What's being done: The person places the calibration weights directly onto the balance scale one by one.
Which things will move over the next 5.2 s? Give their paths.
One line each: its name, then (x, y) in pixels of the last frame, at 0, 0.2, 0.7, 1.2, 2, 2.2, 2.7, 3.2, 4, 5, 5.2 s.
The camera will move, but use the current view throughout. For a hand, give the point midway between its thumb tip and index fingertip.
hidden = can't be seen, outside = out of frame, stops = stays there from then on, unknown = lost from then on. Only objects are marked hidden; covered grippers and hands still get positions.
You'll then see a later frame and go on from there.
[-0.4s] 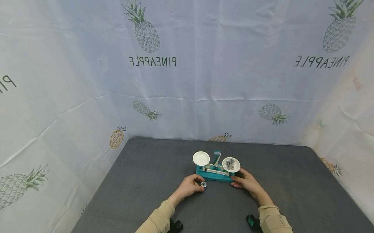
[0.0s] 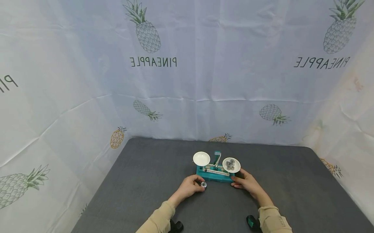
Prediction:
large silver calibration weight: (204, 185) (204, 185) (204, 185) (204, 184) (204, 179) (203, 174) (202, 164) (201, 156) stops
left hand: (205, 189) (205, 189) (205, 188) (205, 187) (205, 182) (205, 178) (203, 166) (202, 157) (202, 157) (199, 160) (198, 165)

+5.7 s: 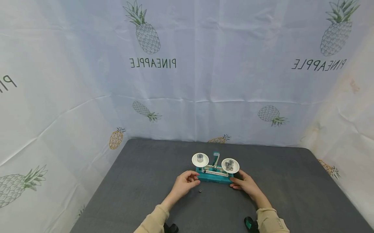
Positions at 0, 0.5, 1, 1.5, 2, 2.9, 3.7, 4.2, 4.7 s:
small silver calibration weight: (200, 191) (200, 191) (200, 190) (201, 190) (196, 181) (197, 159) (200, 161) stops
left hand: (200, 181) (201, 192) (202, 193) (201, 194) (197, 184) (197, 162) (199, 164) stops

